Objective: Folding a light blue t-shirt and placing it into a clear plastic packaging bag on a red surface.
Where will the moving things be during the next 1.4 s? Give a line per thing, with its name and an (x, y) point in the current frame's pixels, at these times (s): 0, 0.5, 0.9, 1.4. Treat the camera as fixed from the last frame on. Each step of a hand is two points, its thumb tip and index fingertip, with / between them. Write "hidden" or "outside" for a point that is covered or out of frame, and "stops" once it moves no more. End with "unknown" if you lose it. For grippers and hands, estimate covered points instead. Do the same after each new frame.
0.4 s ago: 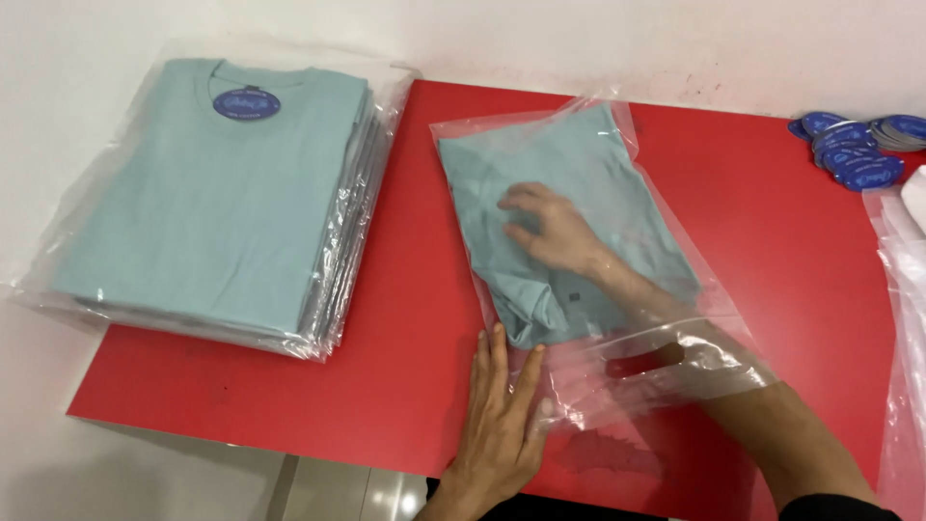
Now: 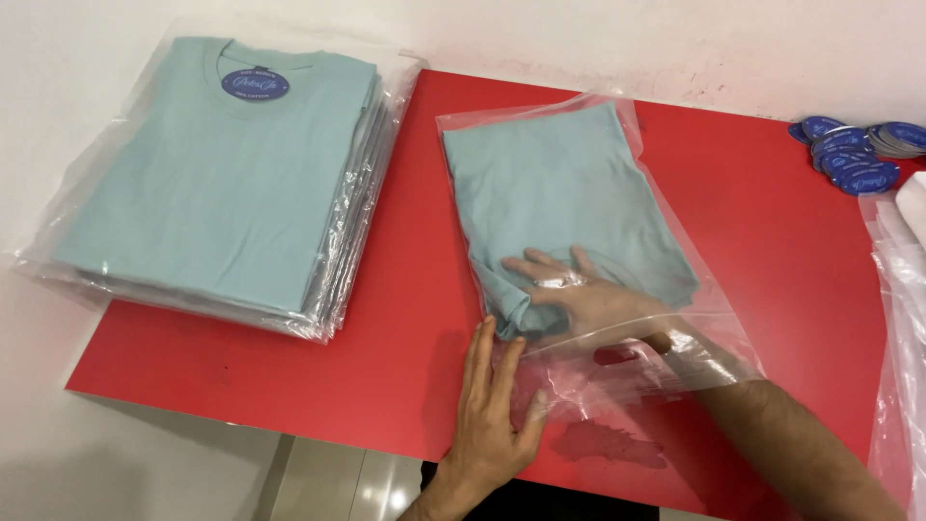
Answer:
left hand: (542, 391)/(521, 341) (515, 388)/(525, 340) (527, 392)/(537, 345) (529, 393)/(536, 346)
right hand: (528, 355)/(515, 319) (508, 316)/(493, 271) (498, 300)/(498, 266) (527, 299)/(500, 272)

